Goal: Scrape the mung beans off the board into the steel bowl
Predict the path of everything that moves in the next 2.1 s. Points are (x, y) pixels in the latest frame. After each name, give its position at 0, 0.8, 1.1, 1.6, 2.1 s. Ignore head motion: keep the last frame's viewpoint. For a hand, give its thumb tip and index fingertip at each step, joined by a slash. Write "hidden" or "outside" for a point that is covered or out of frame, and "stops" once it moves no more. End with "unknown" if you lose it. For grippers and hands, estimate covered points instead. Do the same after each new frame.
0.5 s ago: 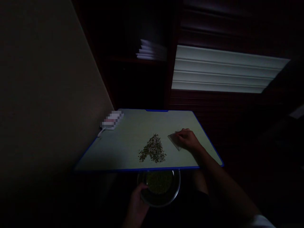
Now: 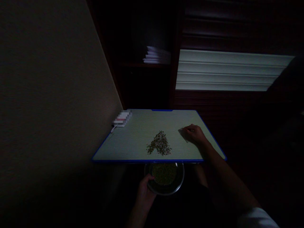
small clear plastic scraper: (183, 133) (182, 131) (181, 130) (175, 130) (173, 132)
left hand: (155, 175)/(155, 169) (152, 167)/(154, 168) (153, 167)/(154, 167) (155, 167)/(156, 165) (154, 161)/(154, 158)

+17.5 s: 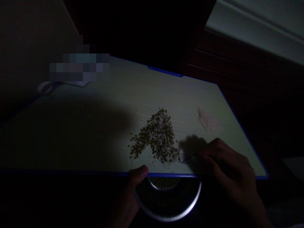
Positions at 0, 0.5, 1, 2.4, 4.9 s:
steel bowl: (167, 196) (167, 197) (167, 197) (167, 196) (164, 189)
small clear plastic scraper: (186, 156) (184, 153) (186, 160) (196, 136) (172, 107)
left hand: (143, 166)/(137, 155) (141, 164)/(145, 155) (142, 166)/(135, 155) (142, 166)/(141, 155) (146, 167)/(141, 155)
right hand: (203, 158)/(199, 157) (204, 159)/(196, 159) (206, 161)/(198, 161) (215, 145)/(210, 143) (187, 111)/(178, 103)

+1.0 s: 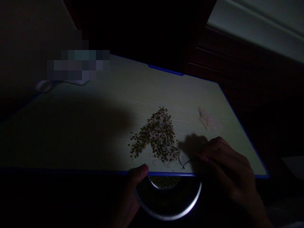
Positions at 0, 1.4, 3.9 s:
steel bowl: (168, 196) (167, 194) (164, 188)
small clear plastic scraper: (186, 160) (196, 135) (173, 106)
left hand: (143, 165)/(135, 154) (143, 165)/(141, 154) (146, 166)/(142, 154)
right hand: (207, 160)/(199, 160) (216, 144)/(211, 142) (188, 110)/(178, 102)

